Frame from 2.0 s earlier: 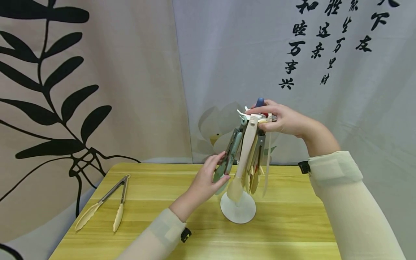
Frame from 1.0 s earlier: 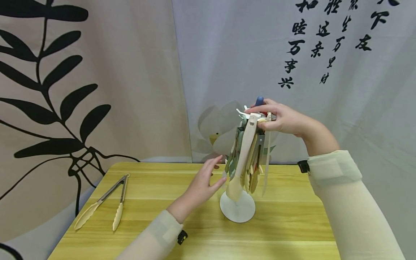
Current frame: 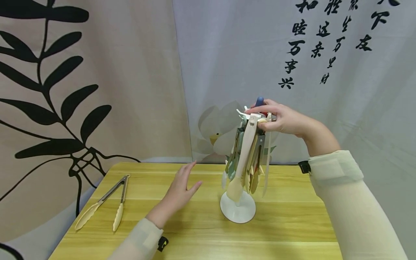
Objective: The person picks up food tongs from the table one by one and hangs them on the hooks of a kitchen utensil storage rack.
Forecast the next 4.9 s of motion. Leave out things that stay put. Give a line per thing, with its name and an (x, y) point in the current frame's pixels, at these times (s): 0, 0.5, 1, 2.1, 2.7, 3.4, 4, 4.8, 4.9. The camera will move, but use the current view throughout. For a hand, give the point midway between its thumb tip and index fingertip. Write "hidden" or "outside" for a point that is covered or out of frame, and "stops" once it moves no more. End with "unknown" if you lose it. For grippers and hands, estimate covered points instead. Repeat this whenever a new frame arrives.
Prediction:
cream-tipped metal tongs: (109, 201) (109, 201) (109, 201) (109, 201) (114, 199) (113, 198) (115, 200) (126, 192) (129, 190)
left hand: (195, 171) (170, 172) (152, 175) (114, 193) (110, 203) (110, 204) (112, 207) (121, 196) (123, 193)

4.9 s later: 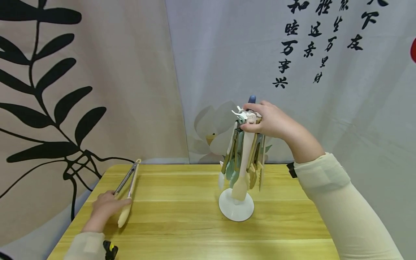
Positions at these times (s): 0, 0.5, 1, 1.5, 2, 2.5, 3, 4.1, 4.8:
cream-tipped metal tongs: (124, 191) (138, 177) (144, 173) (152, 167) (162, 163) (171, 158) (181, 153) (204, 147) (212, 143)
left hand: (119, 195) (134, 183) (139, 179) (147, 175) (158, 171) (167, 168) (174, 162) (196, 156) (203, 153)

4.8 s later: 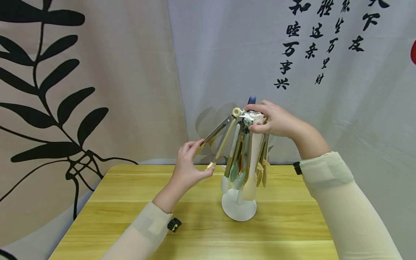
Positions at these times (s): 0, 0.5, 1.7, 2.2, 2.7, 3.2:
cream-tipped metal tongs: (214, 144) (217, 146) (227, 151) (230, 151) stops
left hand: (205, 154) (208, 157) (221, 160) (225, 159) (216, 164) (197, 169)

